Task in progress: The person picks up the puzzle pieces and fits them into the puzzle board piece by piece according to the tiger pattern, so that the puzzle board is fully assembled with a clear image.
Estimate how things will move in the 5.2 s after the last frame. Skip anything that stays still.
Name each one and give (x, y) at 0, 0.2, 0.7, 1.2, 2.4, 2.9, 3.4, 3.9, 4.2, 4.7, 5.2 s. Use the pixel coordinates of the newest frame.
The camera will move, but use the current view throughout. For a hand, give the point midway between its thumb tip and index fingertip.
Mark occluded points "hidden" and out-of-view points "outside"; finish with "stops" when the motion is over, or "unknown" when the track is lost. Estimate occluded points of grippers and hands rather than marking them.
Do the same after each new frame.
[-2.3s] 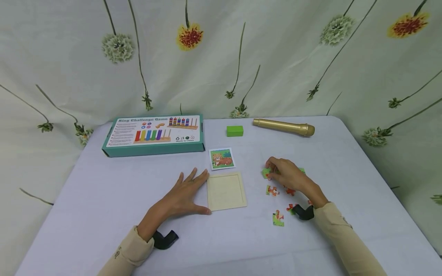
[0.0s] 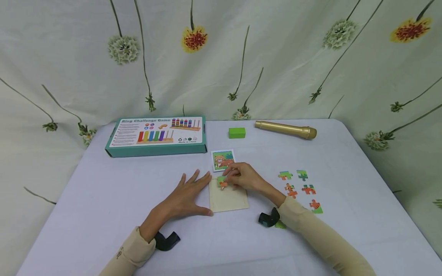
right hand: (216, 178) (214, 179) (212, 180) (211, 180) (208, 184) (216, 182) (240, 171) (259, 165) (268, 164) (275, 168) (277, 171)

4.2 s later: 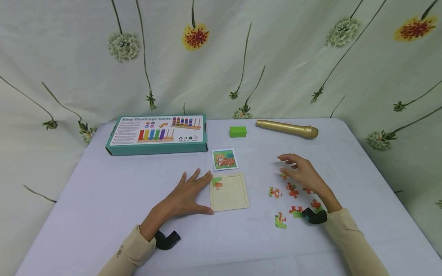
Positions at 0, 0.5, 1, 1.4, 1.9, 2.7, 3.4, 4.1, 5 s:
green and orange edge puzzle piece: (283, 176) (283, 176) (283, 176) (287, 175) (286, 175) (287, 176) (286, 175) (288, 173) (275, 165)
right hand: (270, 164) (276, 168) (278, 171) (278, 174) (279, 175) (279, 175) (278, 175) (278, 174) (269, 163)

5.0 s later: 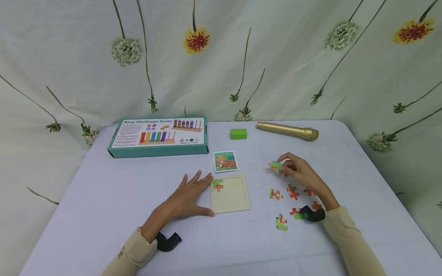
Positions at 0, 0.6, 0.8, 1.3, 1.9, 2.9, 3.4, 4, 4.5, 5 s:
green and orange edge puzzle piece: (276, 166) (259, 169) (255, 170) (248, 174) (236, 179) (227, 183) stops
right hand: (270, 165) (253, 168) (250, 169) (242, 173) (230, 178) (222, 182) stops

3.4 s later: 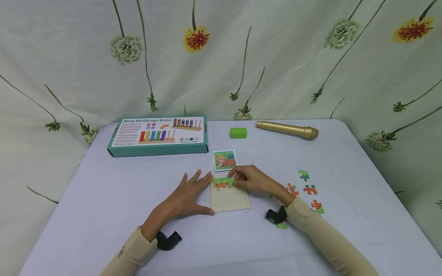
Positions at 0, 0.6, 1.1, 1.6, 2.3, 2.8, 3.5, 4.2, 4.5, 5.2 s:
right hand: (222, 181) (223, 180) (223, 180) (224, 182) (227, 181) (253, 169) (290, 167) (295, 175) stops

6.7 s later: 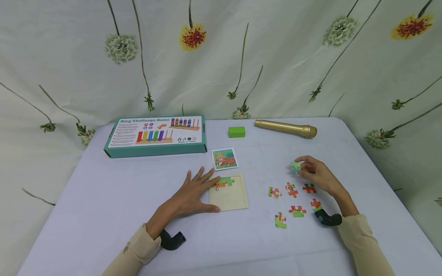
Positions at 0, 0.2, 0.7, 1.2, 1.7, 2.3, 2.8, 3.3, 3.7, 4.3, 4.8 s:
green and teal corner puzzle piece: (296, 167) (287, 166) (262, 167) (247, 172) (238, 179) stops
right hand: (287, 167) (279, 166) (254, 167) (240, 171) (231, 177) (229, 179) stops

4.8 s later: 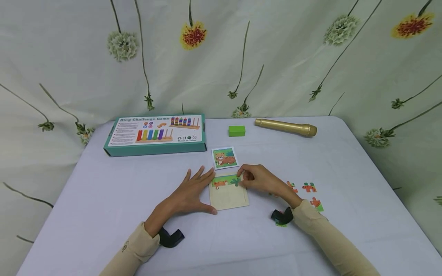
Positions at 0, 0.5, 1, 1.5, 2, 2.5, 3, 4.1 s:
tiger face puzzle piece: (274, 192) (274, 192) (274, 192) (275, 190) (274, 190) (271, 190) (270, 189) (245, 187)
right hand: (230, 181) (245, 177) (263, 184) (266, 190) (264, 189) (261, 191) (260, 190) (237, 185)

